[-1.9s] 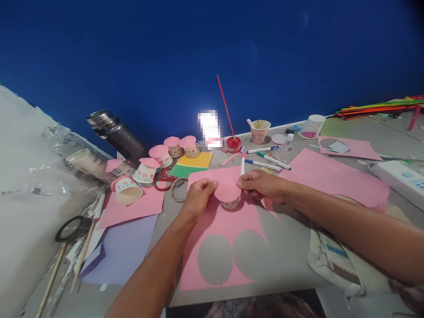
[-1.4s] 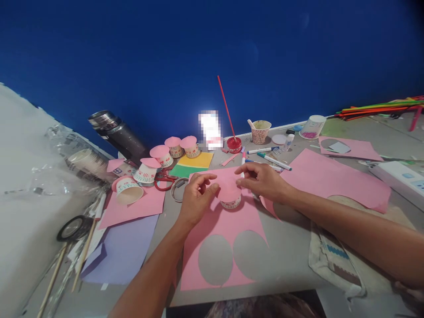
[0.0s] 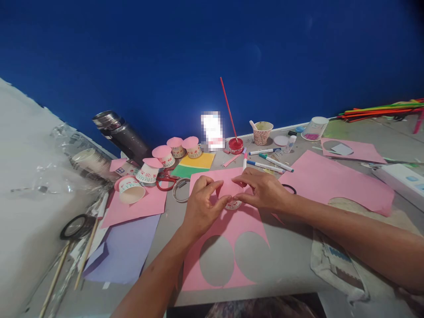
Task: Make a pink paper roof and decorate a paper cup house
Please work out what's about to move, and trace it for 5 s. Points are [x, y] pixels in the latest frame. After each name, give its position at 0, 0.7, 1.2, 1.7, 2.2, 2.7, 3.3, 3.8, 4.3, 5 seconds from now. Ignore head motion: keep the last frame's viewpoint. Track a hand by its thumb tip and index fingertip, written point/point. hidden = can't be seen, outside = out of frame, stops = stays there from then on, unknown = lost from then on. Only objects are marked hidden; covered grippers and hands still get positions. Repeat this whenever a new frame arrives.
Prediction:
pink paper circle roof: [230, 190] [230, 189] [229, 189] [231, 191] [231, 192] [231, 190] [228, 187] [202, 174] [211, 171] [209, 168]
decorated paper cup: [233, 205] [233, 205] [233, 205] [233, 205] [233, 205] [233, 205] [237, 199] [219, 184] [227, 181] [228, 172]
left hand: [230, 194]/[226, 183] [233, 196]/[227, 181] [235, 194]/[227, 184] [228, 194]/[226, 186] [219, 190]/[220, 188] [234, 202]/[215, 172] [233, 198]/[210, 167] [207, 183]/[193, 160] [218, 193]/[196, 159] [199, 178]/[195, 162]
right hand: [234, 194]/[233, 184] [238, 189]/[230, 180] [229, 195]/[223, 182] [237, 193]/[232, 181] [239, 185]/[236, 178] [244, 171]/[241, 168] [246, 169]/[243, 168] [237, 185]/[237, 192] [237, 181]/[243, 190] [234, 186]/[238, 192]

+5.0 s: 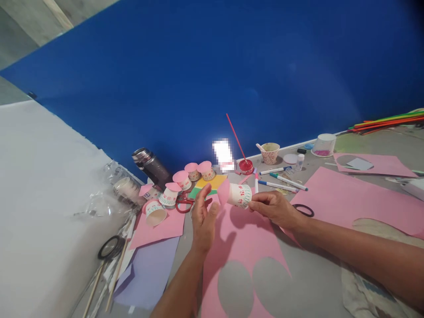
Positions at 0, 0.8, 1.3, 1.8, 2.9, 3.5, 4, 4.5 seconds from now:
pink paper circle roof: [223, 192] [222, 201] [222, 206] [222, 206] [224, 198] [224, 205] [231, 185] [237, 185]
decorated paper cup: [240, 195] [238, 203] [236, 206] [235, 206] [240, 201] [238, 206] [242, 196] [241, 202]
left hand: [215, 201]/[210, 186] [214, 201]/[214, 187] [217, 201]/[221, 191] [218, 201]/[222, 192] [211, 201]/[214, 187] [218, 202]/[221, 191] [225, 201]/[228, 203] [236, 210]/[237, 213]
right hand: [247, 208]/[252, 214] [247, 215]/[252, 222] [250, 218]/[254, 226] [249, 220]/[254, 227] [248, 210]/[250, 218] [247, 216]/[250, 223] [253, 199]/[254, 207] [252, 203]/[254, 211]

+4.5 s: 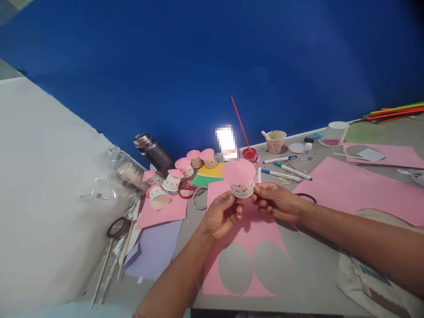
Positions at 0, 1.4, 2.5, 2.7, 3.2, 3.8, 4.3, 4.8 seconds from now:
pink paper circle roof: [239, 171] hidden [201, 167] stops
decorated paper cup: [242, 188] hidden [204, 175] stops
pink sheet with two round holes: [242, 231] [242, 231] [241, 223] [237, 218] [232, 229] [230, 237] [252, 256] [283, 266]
right hand: [254, 189]/[254, 197] [253, 198]/[248, 204] [271, 205]/[276, 205] [273, 191]/[273, 195] [275, 193]/[259, 189] [266, 190]/[256, 184] [265, 192]/[257, 190] [266, 205]/[270, 209]

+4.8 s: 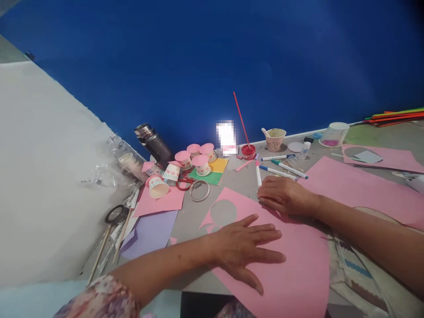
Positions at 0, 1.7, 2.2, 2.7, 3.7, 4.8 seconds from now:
pink sheet with two round holes: [272, 256] [239, 232] stops
left hand: [264, 291]/[281, 257] [218, 173]/[220, 184] unknown
right hand: [260, 198]/[263, 203] [258, 241]/[254, 239] unknown

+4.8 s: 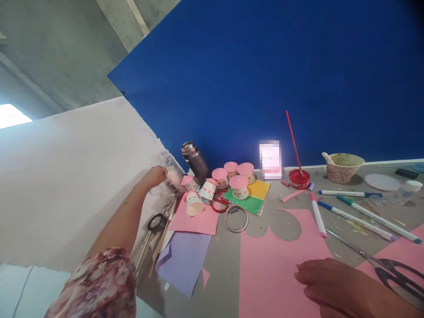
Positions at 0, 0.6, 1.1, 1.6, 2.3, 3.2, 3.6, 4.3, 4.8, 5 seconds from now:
plain white paper cup: hidden hidden hidden hidden [305, 252] [295, 236] [289, 229] [285, 223] [292, 232] [291, 232]
left hand: [172, 177]/[170, 173] [169, 173]/[167, 168] [154, 170]/[149, 171] unknown

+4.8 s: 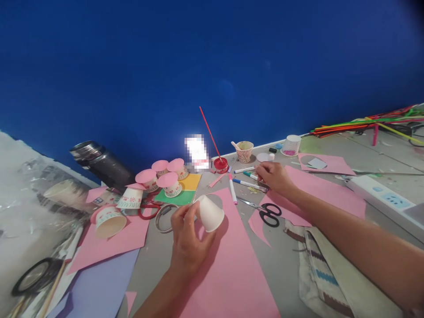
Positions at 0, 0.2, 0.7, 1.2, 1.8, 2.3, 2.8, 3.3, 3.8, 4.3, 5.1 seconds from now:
plain white paper cup: [211, 214] [210, 214] [212, 215] [218, 217] [217, 219] [217, 219] [217, 219] [217, 219] [216, 209] [207, 199] [206, 204]
white marker with pink tip: [233, 190] [233, 190] [233, 190] [230, 185] [222, 211] [236, 213] [260, 173] [258, 174] [256, 177] [252, 183] [247, 193]
pink marker cap: [231, 178] [231, 178] [231, 178] [221, 190] [202, 215] [212, 219] [192, 190] [200, 176] [211, 174] stops
left hand: [210, 222]/[199, 202] [208, 222]/[200, 202] [212, 223]/[207, 205] [222, 235]/[217, 217] [202, 221]/[206, 214] [212, 217]/[216, 222] [194, 191]/[197, 197] [200, 182]/[204, 178] [223, 228]/[220, 204] [204, 210]/[196, 189] [210, 219]/[194, 193]
right hand: [254, 167]/[258, 178] [250, 180]/[253, 187] [247, 182]/[250, 188] [230, 191]/[232, 184] [227, 213]/[222, 213] [233, 208]/[231, 212] [263, 164]/[256, 170] [259, 165]/[256, 171] [256, 170]/[252, 174] [251, 176]/[250, 181] [245, 188]/[246, 190]

